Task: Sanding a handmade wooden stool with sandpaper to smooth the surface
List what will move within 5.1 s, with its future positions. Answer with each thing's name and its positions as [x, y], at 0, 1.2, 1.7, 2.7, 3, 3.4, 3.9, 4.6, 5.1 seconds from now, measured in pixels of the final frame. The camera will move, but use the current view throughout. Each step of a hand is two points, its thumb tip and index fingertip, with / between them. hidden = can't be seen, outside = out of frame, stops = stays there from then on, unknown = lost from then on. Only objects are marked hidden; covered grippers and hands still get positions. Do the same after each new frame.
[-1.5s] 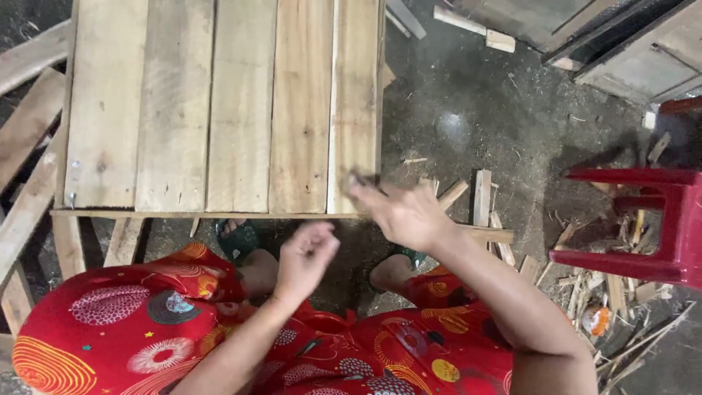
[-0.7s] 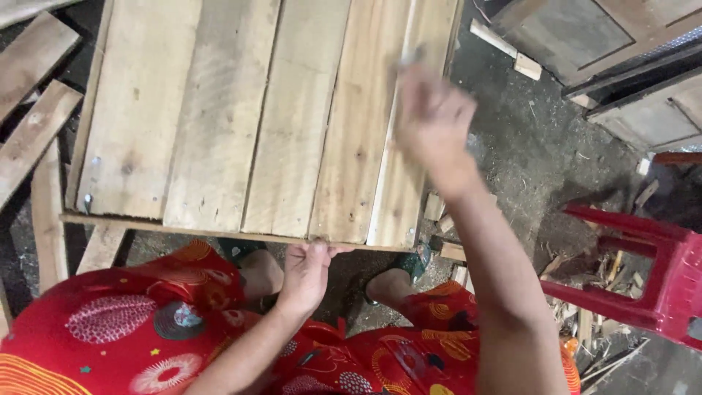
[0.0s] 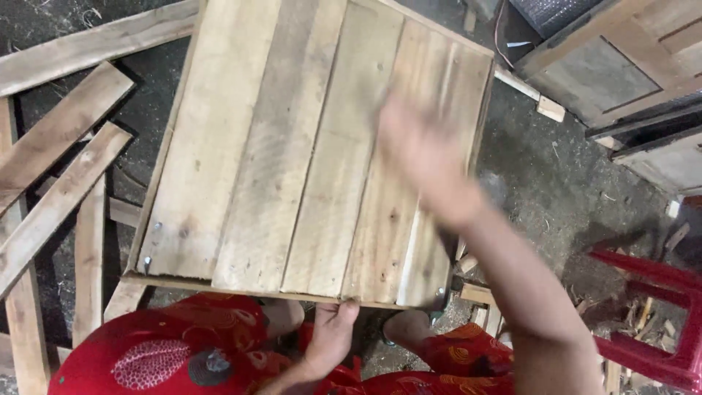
wooden stool: [318, 148] [310, 141] [320, 147] [332, 119] [370, 130] [387, 119] [386, 126] [407, 152] [412, 179]
small piece of sandpaper: [389, 99] [332, 268] [452, 192] [505, 275] [518, 258] [447, 212] [534, 135] [579, 186] hidden
left hand: [352, 303]/[363, 305] [336, 279]/[336, 290] [251, 240]/[255, 240] [275, 183]/[221, 161] [326, 189]/[265, 162] [319, 193]/[270, 163] [297, 162]/[249, 140] [291, 92]/[265, 57] [327, 130]/[312, 145]
right hand: [385, 106]/[387, 113] [398, 224]/[392, 216] [466, 168]/[463, 160] [536, 270]/[536, 267] [519, 261]/[523, 256] [452, 218]/[459, 206] [534, 142]/[533, 139] [577, 193]/[580, 184] [549, 186]/[529, 176]

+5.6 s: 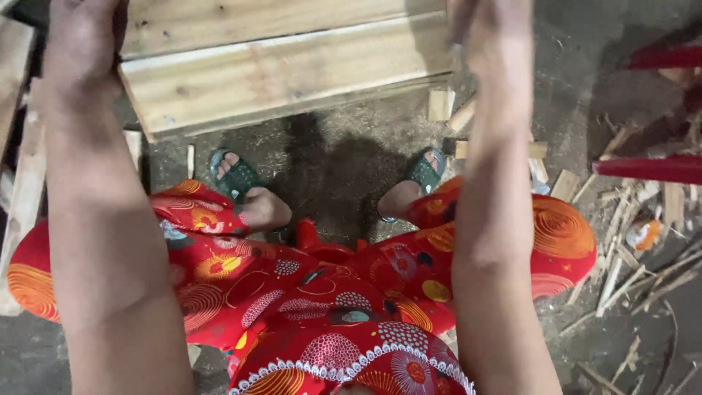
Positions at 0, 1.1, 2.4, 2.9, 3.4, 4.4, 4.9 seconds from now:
wooden stool: [285, 38] [279, 13] outside [284, 0] outside outside outside
small piece of sandpaper: hidden [466, 33] [428, 68] [481, 62] [465, 96] [516, 66] [485, 57]
left hand: outside [120, 56]/[55, 20] [217, 112]/[177, 94] [214, 115]/[181, 99] [218, 109]/[185, 107] [251, 133]/[234, 109] [261, 138]/[223, 115]
right hand: outside [457, 49]/[457, 34] [416, 104]/[407, 59] [460, 96]/[461, 52] [448, 107]/[490, 88] [498, 78]/[500, 70] [475, 78]/[469, 74]

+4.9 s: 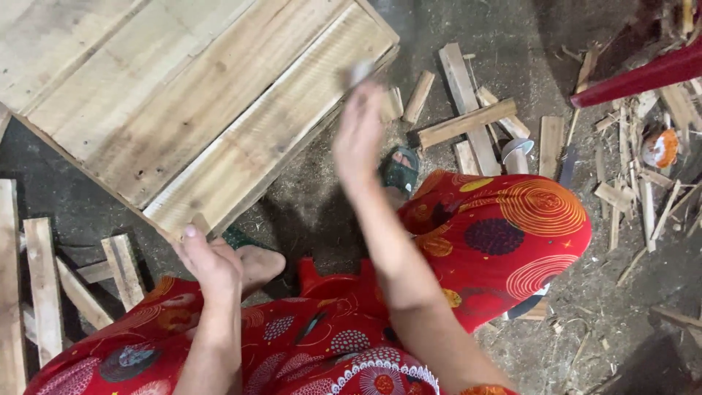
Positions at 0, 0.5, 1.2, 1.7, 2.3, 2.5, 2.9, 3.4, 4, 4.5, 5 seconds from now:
wooden stool: [181, 79] [181, 87] [183, 86] [181, 85] [178, 88] [183, 82] [184, 80] [190, 84] [196, 80] [189, 86] [187, 83]
small piece of sandpaper: [359, 74] [345, 124] [407, 47] [348, 109] [356, 94] [353, 99] [368, 89] [365, 103] [399, 90] [369, 102] [393, 84]
left hand: [194, 231]/[161, 220] [196, 227]/[170, 227] [206, 236]/[176, 237] [197, 221]/[168, 225] [206, 222]/[180, 236] [201, 211]/[172, 210] [227, 208]/[180, 210] [229, 213]/[179, 216] [234, 222]/[191, 220] [234, 217]/[187, 210] [233, 204]/[182, 212]
right hand: [359, 96]/[353, 93] [350, 114]/[345, 110] [386, 70]/[377, 64] [350, 110]/[339, 108] [359, 103]/[348, 111] [342, 116]/[340, 95] [346, 108]/[362, 90] [353, 126]/[369, 97] [400, 96]/[411, 81] [360, 110]/[368, 96] [379, 91]/[382, 73]

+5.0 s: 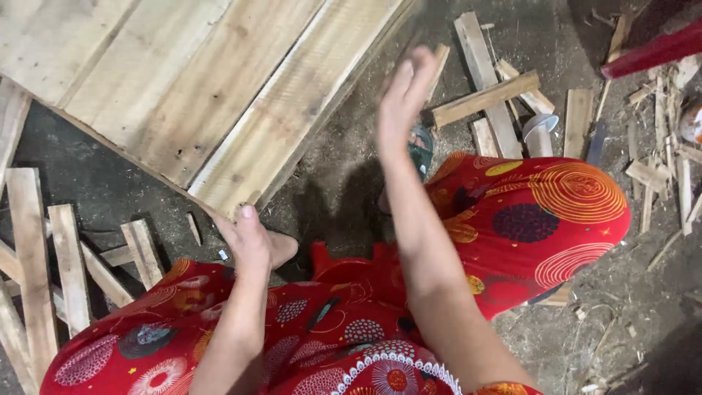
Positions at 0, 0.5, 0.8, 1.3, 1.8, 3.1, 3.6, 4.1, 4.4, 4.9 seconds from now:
wooden stool: [192, 64] [191, 60] [197, 65] [187, 62] [184, 63] [177, 84] [186, 82] [189, 87] [195, 83] [184, 67]
small piece of sandpaper: [410, 60] [382, 60] [383, 64] [366, 25] [312, 83] [242, 196] [240, 203] [283, 110] [233, 197] [286, 182]
left hand: [244, 193]/[193, 201] [249, 211]/[207, 194] [263, 214]/[212, 189] [260, 199]/[208, 192] [267, 209]/[200, 190] [198, 214]/[183, 182] [229, 218]/[188, 192] [236, 220]/[195, 188] [241, 213]/[192, 185] [192, 214]/[211, 174]
right hand: [396, 69]/[399, 49] [357, 87]/[357, 72] [371, 81]/[365, 74] [358, 76]/[351, 51] [332, 122]/[312, 81] [285, 208]/[243, 187] [281, 202]/[230, 187] [314, 139]/[267, 125] [281, 201]/[223, 191] [278, 206]/[293, 167]

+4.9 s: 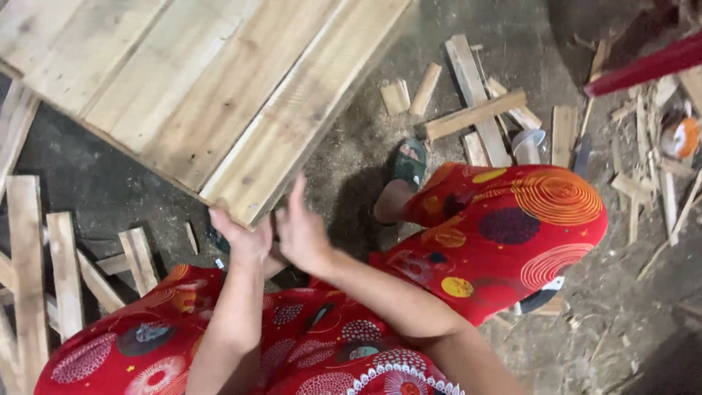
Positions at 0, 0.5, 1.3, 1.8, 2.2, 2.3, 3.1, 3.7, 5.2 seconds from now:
wooden stool: [208, 66] [217, 79] [217, 87] [223, 93] [240, 136] [238, 134] [245, 137] [259, 158] [213, 123]
small piece of sandpaper: [298, 179] [394, 107] [208, 159] [375, 19] [382, 9] [387, 10] [272, 212] [354, 149] [147, 175]
left hand: [208, 206]/[226, 170] [118, 199]/[158, 141] [67, 240]/[117, 182] [27, 247]/[67, 161] outside/[22, 125] outside/[58, 111] [176, 189]/[198, 172] [156, 194]/[180, 173] [217, 211]/[253, 196]
right hand: [290, 202]/[306, 165] [393, 128]/[391, 104] [227, 175]/[243, 180] [378, 26]/[372, 40] [361, 28]/[360, 36] [366, 26]/[364, 32] [291, 213]/[290, 212] [356, 182]/[346, 153] [161, 171]/[142, 175]

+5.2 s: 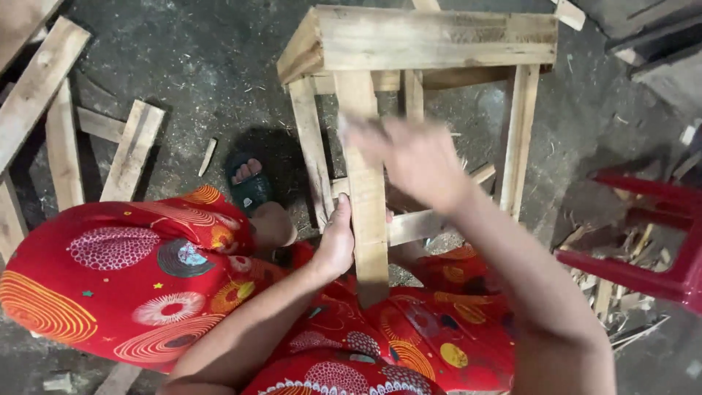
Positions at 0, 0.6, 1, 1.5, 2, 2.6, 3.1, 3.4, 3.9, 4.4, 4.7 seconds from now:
wooden stool: [411, 121] [405, 128] [415, 135] [412, 148] [407, 152] [416, 168] [411, 158] stops
small piece of sandpaper: [347, 127] [351, 68] [379, 224] [376, 300] [371, 305] [451, 265] [482, 211] [496, 218] [449, 197] [428, 205] [448, 232]
left hand: [343, 191]/[381, 202] [327, 189]/[368, 190] [337, 184]/[357, 191] [330, 186]/[360, 194] [331, 187]/[357, 193] [304, 213]/[330, 196] [352, 220]/[348, 217] [347, 224]/[344, 221] [354, 222]/[351, 204] [352, 223]/[350, 200] [344, 222]/[341, 200]
right hand: [365, 136]/[340, 122] [376, 104]/[343, 84] [394, 231]/[371, 220] [392, 299]/[368, 284] [397, 298]/[375, 291] [454, 285]/[436, 268] [452, 249]/[463, 212] [475, 246]/[476, 217] [487, 226]/[442, 195] [436, 250]/[418, 219] [453, 250]/[439, 222]

